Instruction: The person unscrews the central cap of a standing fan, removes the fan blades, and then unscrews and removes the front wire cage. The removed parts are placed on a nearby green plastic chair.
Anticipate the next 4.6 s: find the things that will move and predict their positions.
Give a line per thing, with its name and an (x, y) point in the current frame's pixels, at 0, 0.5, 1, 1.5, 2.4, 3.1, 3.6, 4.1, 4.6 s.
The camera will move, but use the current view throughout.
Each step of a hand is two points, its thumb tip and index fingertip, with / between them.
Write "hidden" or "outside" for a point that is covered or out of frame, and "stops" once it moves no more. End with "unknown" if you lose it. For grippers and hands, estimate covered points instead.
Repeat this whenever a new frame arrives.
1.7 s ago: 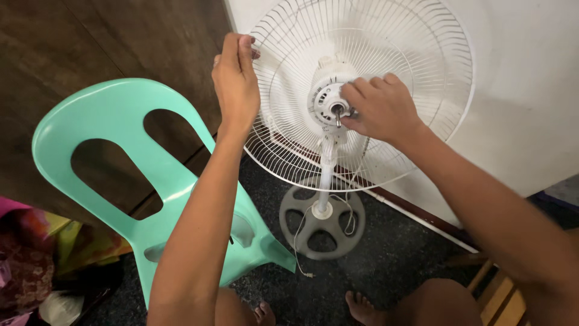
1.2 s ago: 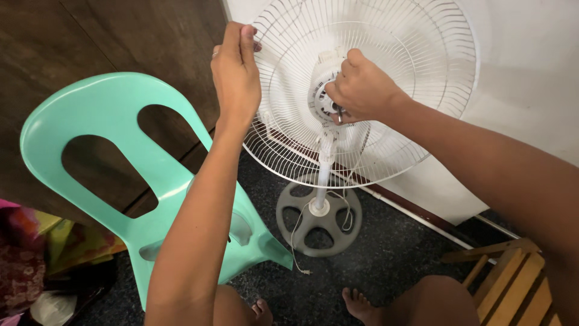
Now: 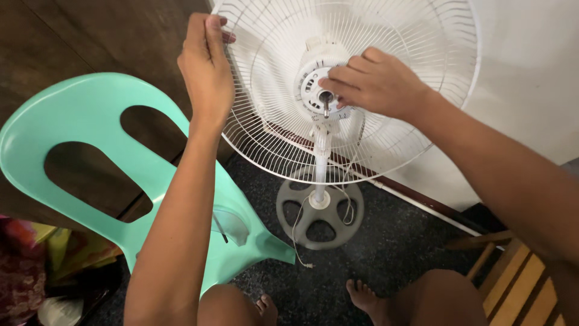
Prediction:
white wire fan cage: (340, 69) (342, 69) (342, 71) (341, 70) (332, 80) (337, 71) (336, 71) (332, 72) (328, 74)
left hand: (211, 19)/(222, 26) (215, 16)/(222, 16) (212, 13)/(216, 6) (212, 18)/(221, 23) (206, 19)/(218, 33) (211, 20)/(219, 30) (213, 14)/(220, 22) (214, 10)/(223, 25) (213, 12)/(219, 28)
right hand: (339, 108)/(322, 82) (339, 103)/(328, 75) (334, 108)/(345, 93) (336, 99)/(320, 82) (329, 114)/(316, 86) (330, 109)/(321, 81) (332, 102)/(320, 91) (333, 111)/(315, 90) (317, 110)/(315, 84)

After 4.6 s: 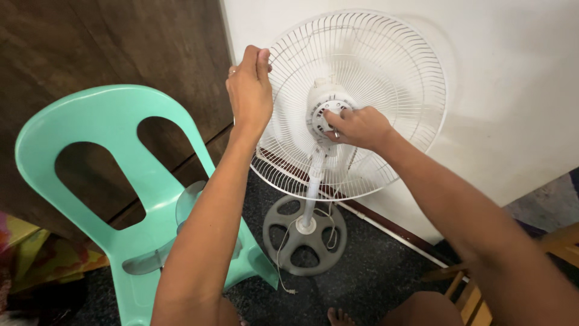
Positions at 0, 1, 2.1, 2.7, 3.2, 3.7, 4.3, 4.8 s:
left hand: (265, 51)/(265, 63) (325, 141)/(307, 122) (321, 133)/(310, 109) (322, 127)/(317, 105) (347, 116)/(323, 103) stops
right hand: (327, 134)/(328, 113) (350, 148)/(358, 137) (342, 150)/(345, 128) (338, 150)/(342, 131) (341, 150)/(342, 131) (339, 150)/(345, 127) (347, 152)/(356, 124) (433, 105)/(428, 99)

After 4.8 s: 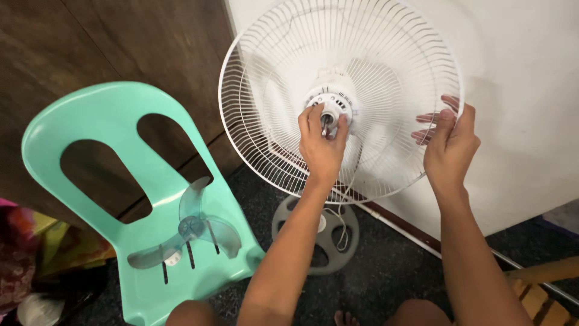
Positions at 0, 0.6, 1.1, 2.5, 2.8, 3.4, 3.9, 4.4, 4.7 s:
left hand: (346, 117)/(325, 105) (343, 126)/(328, 108) (339, 137)/(338, 111) (319, 140)/(337, 112) (328, 135)/(338, 112) (324, 139)/(338, 111) (336, 130)/(339, 111) (341, 128)/(330, 106) (341, 110)/(319, 108)

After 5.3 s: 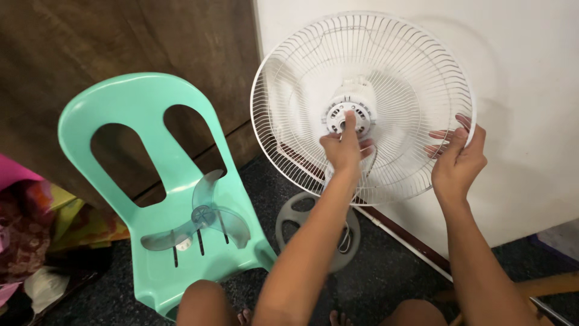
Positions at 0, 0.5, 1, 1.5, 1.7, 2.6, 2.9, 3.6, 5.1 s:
left hand: (350, 111)/(340, 131) (337, 154)/(354, 117) (359, 132)/(345, 120) (343, 117)/(366, 131) (364, 134)/(371, 154) (370, 147)/(351, 110) (361, 154)/(352, 106) (338, 138)/(355, 120) (349, 122)/(331, 122)

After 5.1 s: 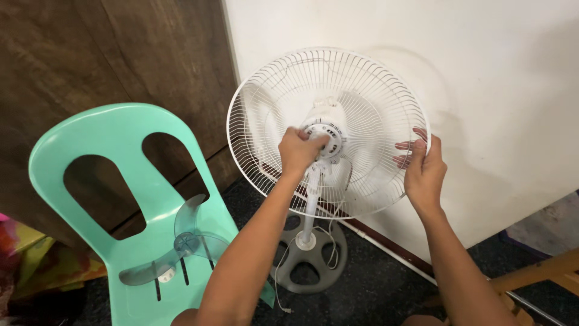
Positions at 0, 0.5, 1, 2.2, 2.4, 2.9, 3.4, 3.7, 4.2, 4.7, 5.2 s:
left hand: (325, 139)/(308, 141) (302, 129)/(309, 136) (326, 158)/(331, 138) (338, 155)/(317, 130) (327, 155)/(332, 129) (318, 136)/(324, 151) (330, 160)/(335, 147) (331, 148)/(335, 140) (324, 143)/(318, 134) (334, 148)/(315, 131) (334, 160)/(340, 146)
right hand: (418, 138)/(414, 131) (421, 137)/(413, 130) (426, 134)/(412, 132) (429, 133)/(412, 132) stops

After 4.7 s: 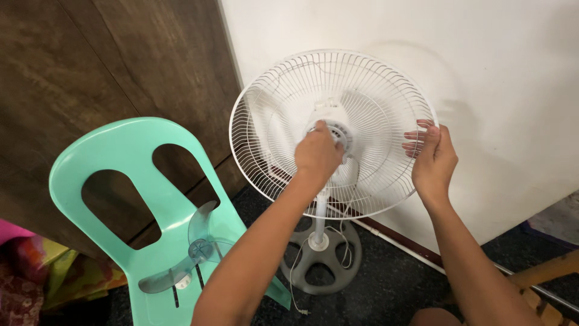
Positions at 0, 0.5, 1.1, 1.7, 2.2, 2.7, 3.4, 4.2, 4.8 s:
white plastic locking nut: (331, 141) (330, 139) (327, 144) (325, 144) (329, 144) (327, 142) (330, 143) (331, 144) (297, 200)
left hand: (337, 145)/(317, 130) (337, 157)/(342, 143) (312, 150)/(308, 153) (328, 169)/(307, 157) (344, 163)/(313, 164) (331, 174)/(308, 167) (342, 164)/(324, 140) (335, 164)/(336, 140) (305, 217)/(291, 187)
right hand: (435, 125)/(418, 125) (435, 127)/(418, 126) (439, 124)/(422, 125) (440, 123)/(422, 124) (438, 123)/(420, 125) (444, 121)/(424, 124) (447, 122)/(427, 124) (446, 120)/(427, 123) (452, 123)/(432, 123)

